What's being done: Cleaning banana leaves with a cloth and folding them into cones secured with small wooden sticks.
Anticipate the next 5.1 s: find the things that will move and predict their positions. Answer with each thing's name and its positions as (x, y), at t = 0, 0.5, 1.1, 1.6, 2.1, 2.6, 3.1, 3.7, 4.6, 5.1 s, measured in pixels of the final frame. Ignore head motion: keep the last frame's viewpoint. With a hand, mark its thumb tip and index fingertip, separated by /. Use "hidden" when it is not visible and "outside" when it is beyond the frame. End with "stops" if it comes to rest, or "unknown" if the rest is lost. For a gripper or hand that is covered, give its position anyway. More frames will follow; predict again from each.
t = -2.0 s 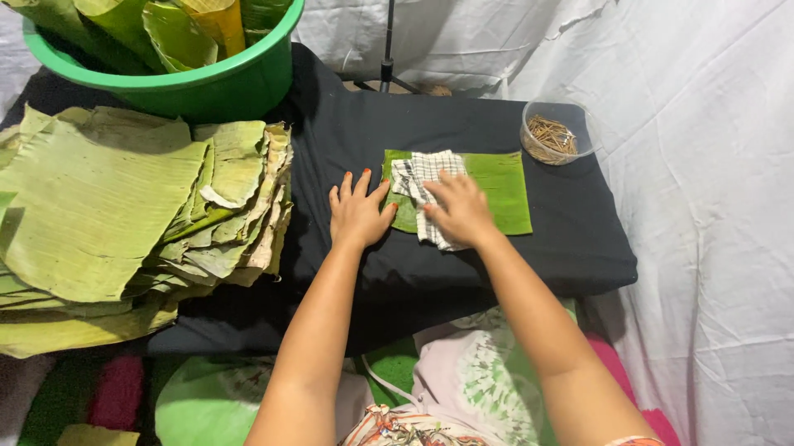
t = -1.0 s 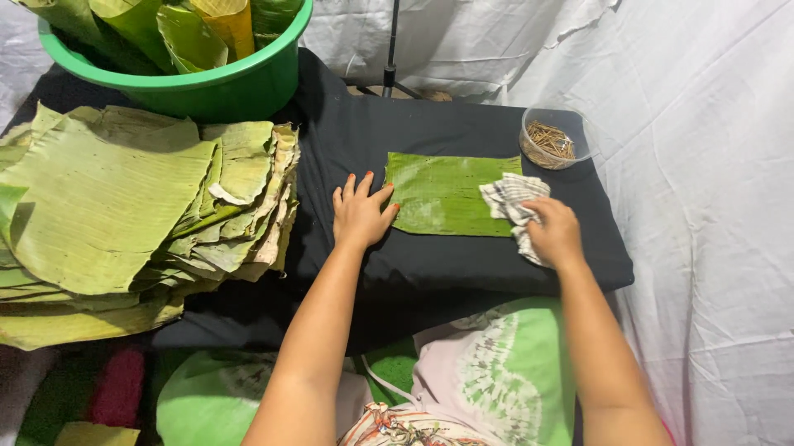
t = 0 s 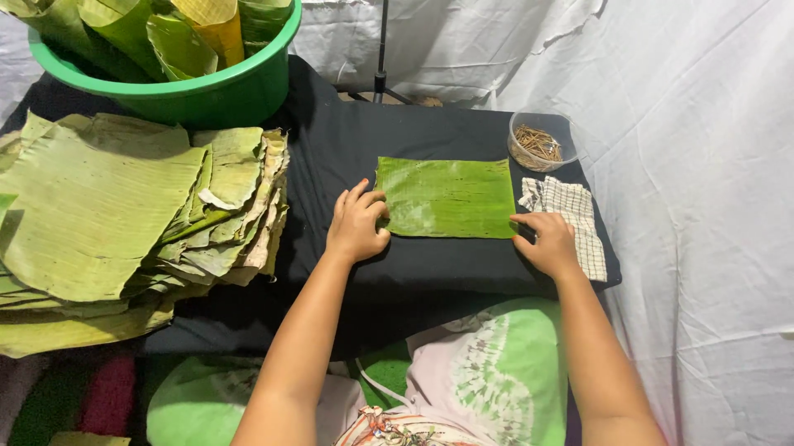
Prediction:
glossy green banana leaf: (447, 198) (446, 194) (456, 200) (459, 212) (445, 213) (444, 211) (445, 212) (441, 204) (437, 201) (446, 192)
left hand: (380, 231)/(382, 220) (381, 213)/(385, 208) (377, 200)/(383, 195) (372, 171)/(376, 166) (383, 183)/(370, 167) (378, 186)/(364, 157) (375, 192)/(382, 178) (374, 189)/(365, 149) (372, 208)/(355, 200) (419, 203)/(391, 172)
right hand: (515, 238)/(513, 219) (519, 236)/(514, 224) (542, 214)/(540, 209) (542, 177)/(545, 174) (508, 181)/(511, 181) (509, 183)/(511, 178) (511, 190)/(500, 190) (500, 196)/(493, 188) (496, 198)/(491, 188) (490, 198)/(487, 199)

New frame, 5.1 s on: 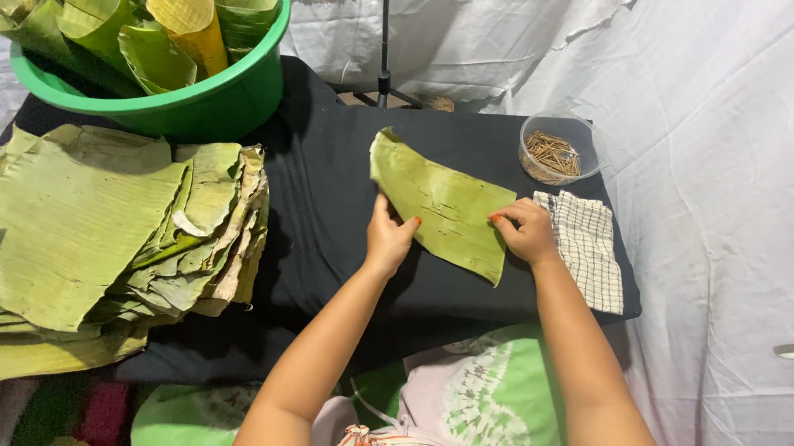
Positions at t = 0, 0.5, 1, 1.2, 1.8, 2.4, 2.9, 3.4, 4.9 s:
glossy green banana leaf: (447, 211) (446, 227) (436, 227) (440, 224) (444, 193) (418, 174) (442, 186) (452, 202) (456, 206)
left hand: (416, 224)/(388, 188) (392, 206)/(416, 164) (406, 205)/(434, 175) (410, 249)/(427, 211) (393, 214)/(404, 209) (432, 215)/(435, 196) (424, 221)/(426, 174) (439, 222)/(444, 204) (431, 218)/(444, 204)
right hand: (495, 216)/(492, 218) (521, 168)/(487, 165) (472, 178)/(446, 187) (466, 185)/(448, 188) (465, 201)/(454, 201) (454, 201)/(456, 201) (452, 204)/(471, 209) (459, 214)/(483, 217) (468, 206)/(493, 213)

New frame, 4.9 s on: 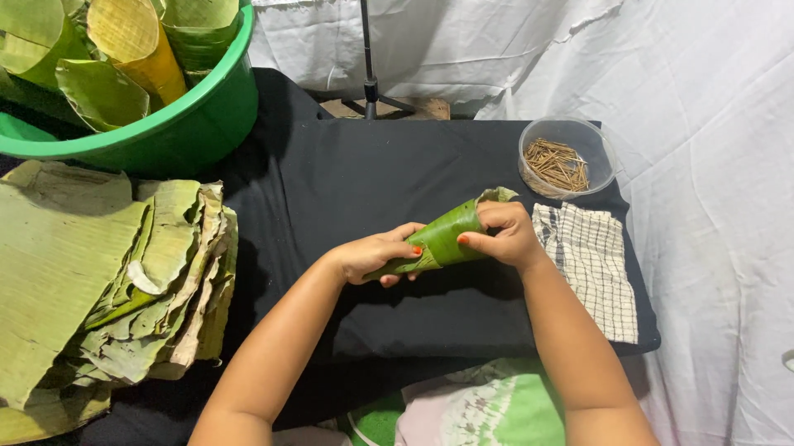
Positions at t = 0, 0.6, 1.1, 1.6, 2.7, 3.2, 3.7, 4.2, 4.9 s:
glossy green banana leaf: (444, 237) (439, 201) (434, 159) (410, 167) (416, 224) (417, 225) (414, 215) (438, 180) (479, 172)
left hand: (417, 250)/(432, 232) (418, 221)/(430, 203) (439, 195)/(419, 169) (432, 203)/(362, 167) (426, 227)/(428, 222) (409, 205)/(410, 211) (428, 213)/(418, 205) (454, 182)/(441, 177) (501, 176)/(491, 171)
right hand: (456, 238)/(485, 245) (462, 214)/(472, 185) (460, 203)/(480, 172) (453, 217)/(458, 185) (458, 215)/(448, 205) (451, 207)/(441, 210) (441, 215)/(432, 217) (474, 192)/(466, 189) (523, 172)/(513, 166)

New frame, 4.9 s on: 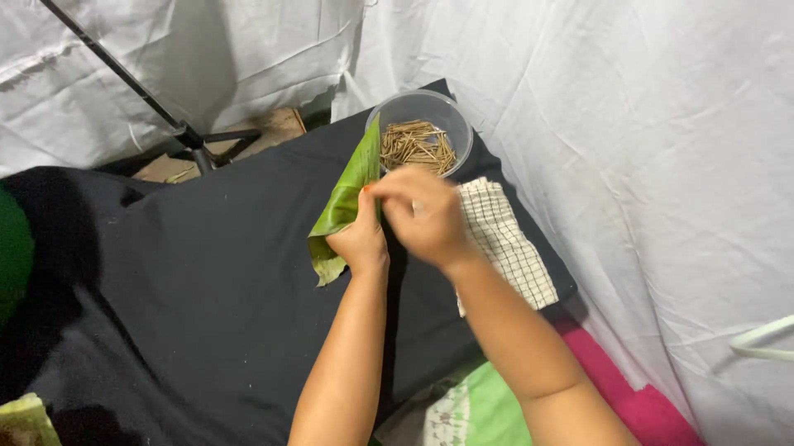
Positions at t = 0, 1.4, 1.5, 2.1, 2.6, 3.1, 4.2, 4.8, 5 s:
left hand: (375, 188)/(363, 185) (363, 188)/(353, 188) (364, 190)/(354, 189) (360, 190)/(351, 194) (359, 193)/(352, 195) (352, 188)/(334, 184) (352, 187)/(338, 178) (357, 188)/(346, 180) (356, 185)/(345, 177)
right hand: (387, 192)/(371, 193) (387, 180)/(373, 181) (383, 184)/(373, 185) (373, 191)/(367, 191) (367, 190)/(361, 188) (380, 194)/(372, 189) (378, 189)/(371, 186) (374, 190)/(370, 189) (384, 185)/(383, 175)

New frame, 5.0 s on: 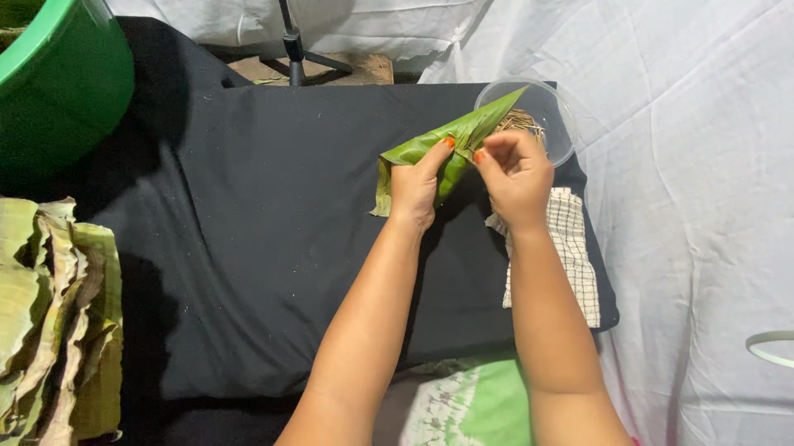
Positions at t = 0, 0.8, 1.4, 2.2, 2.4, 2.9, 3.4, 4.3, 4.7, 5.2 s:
glossy green banana leaf: (442, 144) (478, 160) (475, 64) (526, 110) (515, 135) (523, 137) (457, 127) outside outside outside
small wooden stick: (468, 154) (502, 172) (481, 125) (453, 170) (447, 181) (455, 181) (425, 186) hidden hidden hidden
left hand: (451, 145)/(438, 135) (440, 138)/(451, 146) (442, 151)/(436, 126) (492, 196)/(481, 155) (486, 194)/(477, 150) (485, 189)/(479, 145) (427, 225)/(429, 191) outside outside outside
right hand: (479, 152)/(484, 142) (537, 130)/(538, 135) (527, 137)/(532, 129) (463, 178)/(490, 125) (461, 186)/(482, 146) (465, 192)/(489, 144) (445, 178)/(442, 118) outside outside outside

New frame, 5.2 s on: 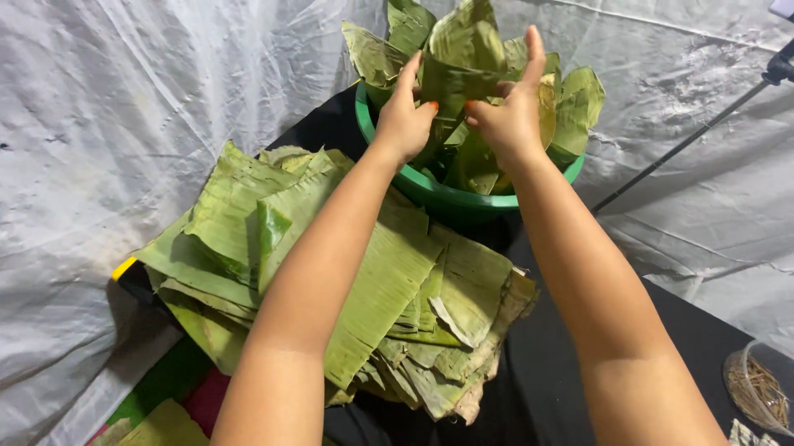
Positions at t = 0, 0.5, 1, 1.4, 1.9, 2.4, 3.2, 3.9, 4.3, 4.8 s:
glossy green banana leaf: (459, 77) (463, 128) (469, 135) (475, 138) (468, 147) stops
large pale green banana leaf: (360, 266) (360, 266) (360, 266) (360, 266) (360, 266) (360, 266) (352, 258) (353, 283) (407, 328) (573, 388)
left hand: (430, 109)/(418, 54) (426, 153)/(442, 111) (427, 160)/(442, 124) (428, 161)/(442, 133) (425, 162)/(433, 124) (406, 137)/(413, 93) (285, 247)/(260, 214) (277, 282)/(266, 249) (292, 287)/(288, 259) (468, 378)/(470, 300)
right hand: (475, 112)/(535, 28) (469, 155)/(471, 157) (524, 171)/(529, 172) (518, 180)/(524, 179) (530, 167)/(533, 165) (551, 173)/(557, 155) (379, 334)/(372, 307) (414, 336)/(410, 297) (482, 375)/(479, 328) (632, 434)/(633, 396)

